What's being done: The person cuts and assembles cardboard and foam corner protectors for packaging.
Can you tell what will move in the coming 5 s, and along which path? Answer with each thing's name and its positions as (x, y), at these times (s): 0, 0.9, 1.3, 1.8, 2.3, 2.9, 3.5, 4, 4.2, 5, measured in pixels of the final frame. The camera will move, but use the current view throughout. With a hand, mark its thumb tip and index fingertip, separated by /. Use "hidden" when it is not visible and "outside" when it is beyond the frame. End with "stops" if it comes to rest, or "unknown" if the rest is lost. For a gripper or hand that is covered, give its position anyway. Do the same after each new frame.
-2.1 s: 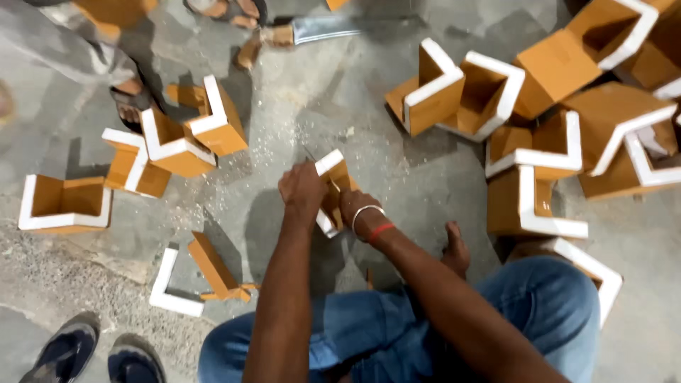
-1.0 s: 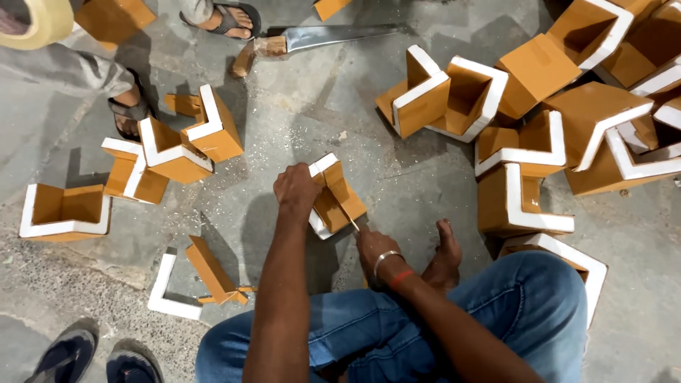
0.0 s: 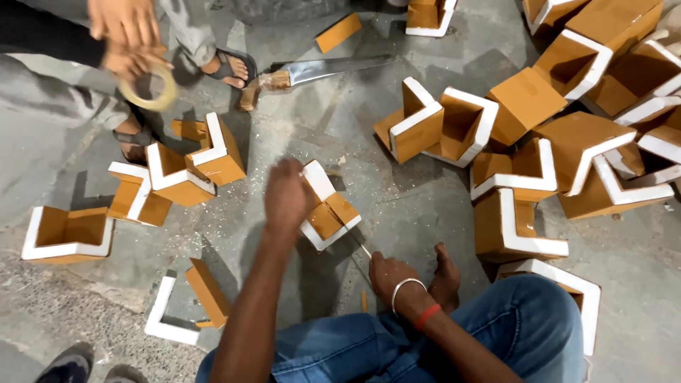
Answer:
thin knife with pale handle: (360, 243) (341, 219) (346, 227) (330, 213) (328, 210) (341, 229) (345, 227) (350, 237) (353, 245) (356, 238)
cardboard and foam corner protector: (326, 207) (314, 197) (313, 197) (308, 199) (307, 193) (308, 193) (328, 215) (333, 213) (329, 214) (320, 214)
left hand: (303, 187)/(300, 172) (322, 221)/(310, 204) (318, 219)/(313, 208) (316, 217)/(314, 207) (320, 217)/(316, 205) (317, 221)/(325, 195) (325, 225)/(310, 203) (346, 194)/(315, 187) (345, 193)/(317, 186) (329, 186)/(305, 181)
right hand: (370, 265)/(379, 264) (353, 240)/(361, 239) (359, 251)/(367, 251) (347, 234)/(350, 231) (345, 236)/(348, 233) (353, 246)/(356, 245) (360, 253)/(364, 249) (361, 255)/(366, 255) (368, 271)/(373, 268) (377, 263)/(381, 259)

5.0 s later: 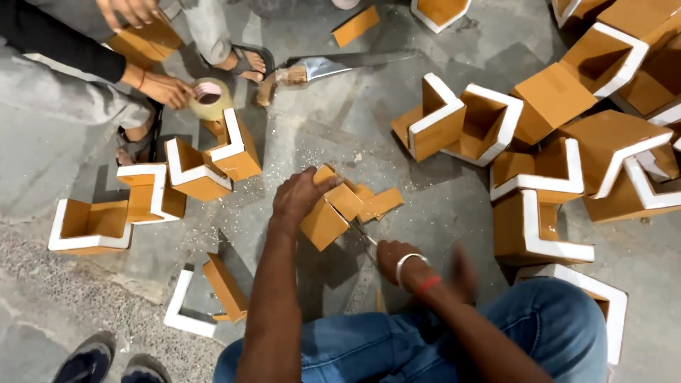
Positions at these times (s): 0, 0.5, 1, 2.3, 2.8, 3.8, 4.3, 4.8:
thin knife with pale handle: (364, 234) (421, 204) (417, 197) (354, 184) (340, 211) (396, 203) outside (613, 290)
cardboard and foam corner protector: (329, 209) (289, 236) (311, 241) outside (209, 256) (250, 271) hidden hidden
cardboard and foam corner protector: (580, 290) (580, 290) (580, 290) (580, 290) (580, 290) (580, 290) (580, 290) (604, 311)
bunch of cardboard and foam offcuts: (379, 202) (379, 202) (379, 202) (358, 201) (337, 247) (362, 246) outside outside
left hand: (338, 181)/(314, 176) (292, 207)/(275, 194) (338, 225)/(317, 205) (57, 378)/outside (184, 252)/(179, 250) (348, 263)/(344, 241) unknown
right hand: (384, 259)/(389, 255) (436, 232)/(440, 231) (426, 222)/(431, 224) (364, 207)/(374, 185) (346, 248)/(353, 229) (375, 248)/(376, 242) outside (608, 303)/(639, 291)

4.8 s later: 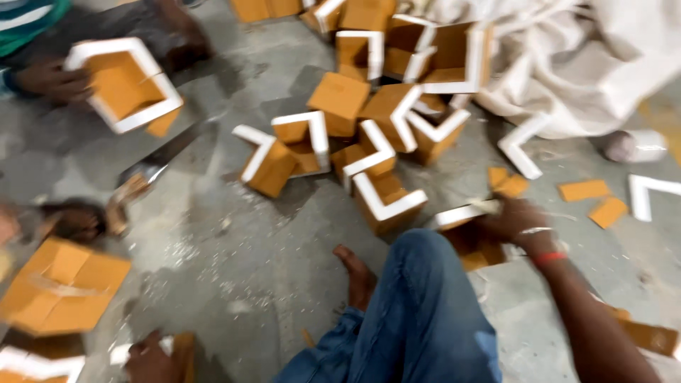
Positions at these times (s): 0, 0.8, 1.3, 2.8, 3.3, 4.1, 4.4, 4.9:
thin knife with pale handle: (479, 207) (243, 220) (236, 254) (216, 300) (189, 288) (215, 295) (200, 287) (207, 287)
cardboard and foam corner protector: (471, 235) (240, 286) (211, 305) (215, 302) (207, 305) stops
right hand: (480, 221)/(493, 197) (255, 247)/(248, 240) (254, 273)/(260, 267) (238, 316)/(250, 311) (216, 302)/(225, 297) (234, 307)/(242, 299) (223, 299)/(228, 294) (228, 299)/(233, 294)

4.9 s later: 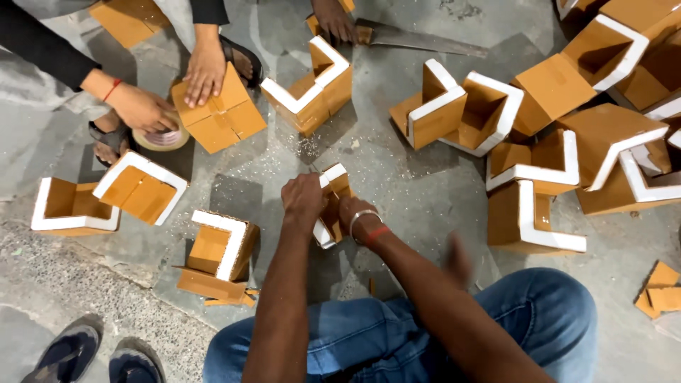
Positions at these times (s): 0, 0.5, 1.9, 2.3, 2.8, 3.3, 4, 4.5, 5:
thin knife with pale handle: (333, 191) (336, 198) (374, 239) (370, 235) (362, 230) (362, 227) (371, 232) (364, 226) (369, 234)
right hand: (344, 212)/(348, 210) (346, 217)/(350, 216) (385, 263)/(392, 262) (382, 259)/(389, 255) (378, 259)/(386, 258) (377, 254)/(383, 254) (383, 256)/(390, 254) (376, 248)/(386, 251) (380, 256)/(388, 254)

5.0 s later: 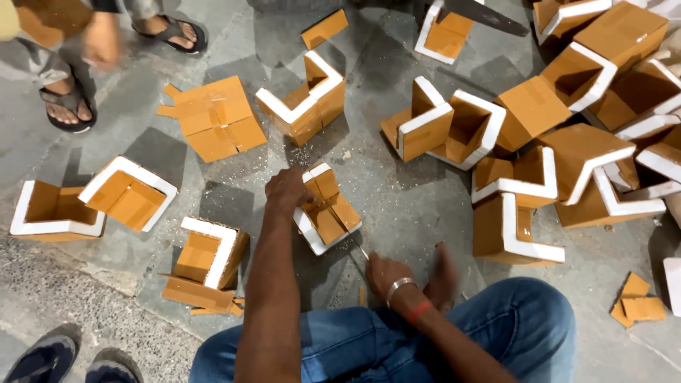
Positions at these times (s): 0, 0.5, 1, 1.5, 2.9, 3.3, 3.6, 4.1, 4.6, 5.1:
thin knife with pale handle: (355, 243) (358, 242) (359, 249) (358, 240) (342, 224) (328, 206) (336, 224) (332, 223) (327, 216) (329, 217)
cardboard and foam corner protector: (326, 210) (319, 206) (321, 204) (321, 212) (308, 194) stops
left hand: (309, 200)/(299, 185) (307, 202)/(296, 182) (308, 198)/(297, 183) (304, 185)/(289, 164) (316, 218)/(310, 203) (313, 213)/(310, 207) (318, 216)/(311, 209) stops
right hand: (366, 264)/(374, 262) (369, 264)/(374, 261) (373, 272)/(378, 265) (373, 270)/(381, 264) (351, 250)/(360, 249) (335, 228)/(343, 227) (345, 247)/(352, 246) (343, 246)/(349, 245) (337, 237)/(342, 236) (339, 241)/(342, 233)

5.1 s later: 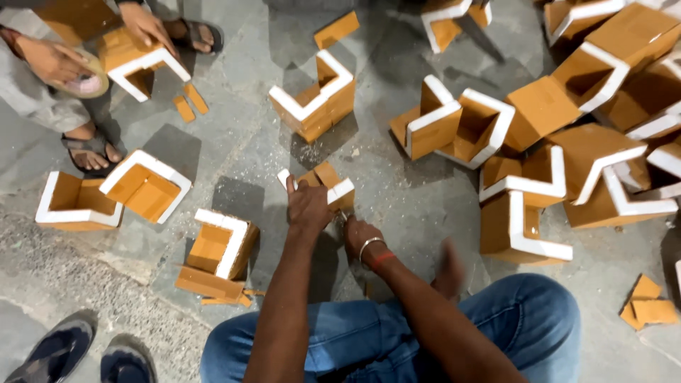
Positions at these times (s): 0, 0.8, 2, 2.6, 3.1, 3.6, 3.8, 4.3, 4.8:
thin knife with pale handle: (342, 212) hidden (352, 237) (378, 250) (385, 234) (515, 195) (493, 189) (436, 173) (346, 228)
cardboard and foam corner protector: (322, 188) (326, 207) (328, 211) (382, 193) (323, 165) (202, 209) (175, 204) (169, 229) (169, 229)
cardboard and foam corner protector: (518, 228) (518, 228) (518, 228) (518, 228) (518, 228) (507, 227) (507, 221) (392, 208) (317, 219)
left hand: (330, 212)/(324, 202) (371, 196)/(342, 195) (347, 170)/(325, 182) (413, 172)/(392, 157) (325, 162)/(329, 150) (245, 206)/(233, 197) (234, 197)/(223, 191) (328, 190)/(316, 182) (301, 205)/(298, 187)
right hand: (351, 235)/(354, 228) (359, 240)/(364, 239) (364, 260)/(367, 258) (393, 273)/(397, 271) (395, 256)/(399, 252) (498, 207)/(512, 197) (502, 226)/(523, 223) (436, 223)/(431, 201) (342, 260)/(342, 233)

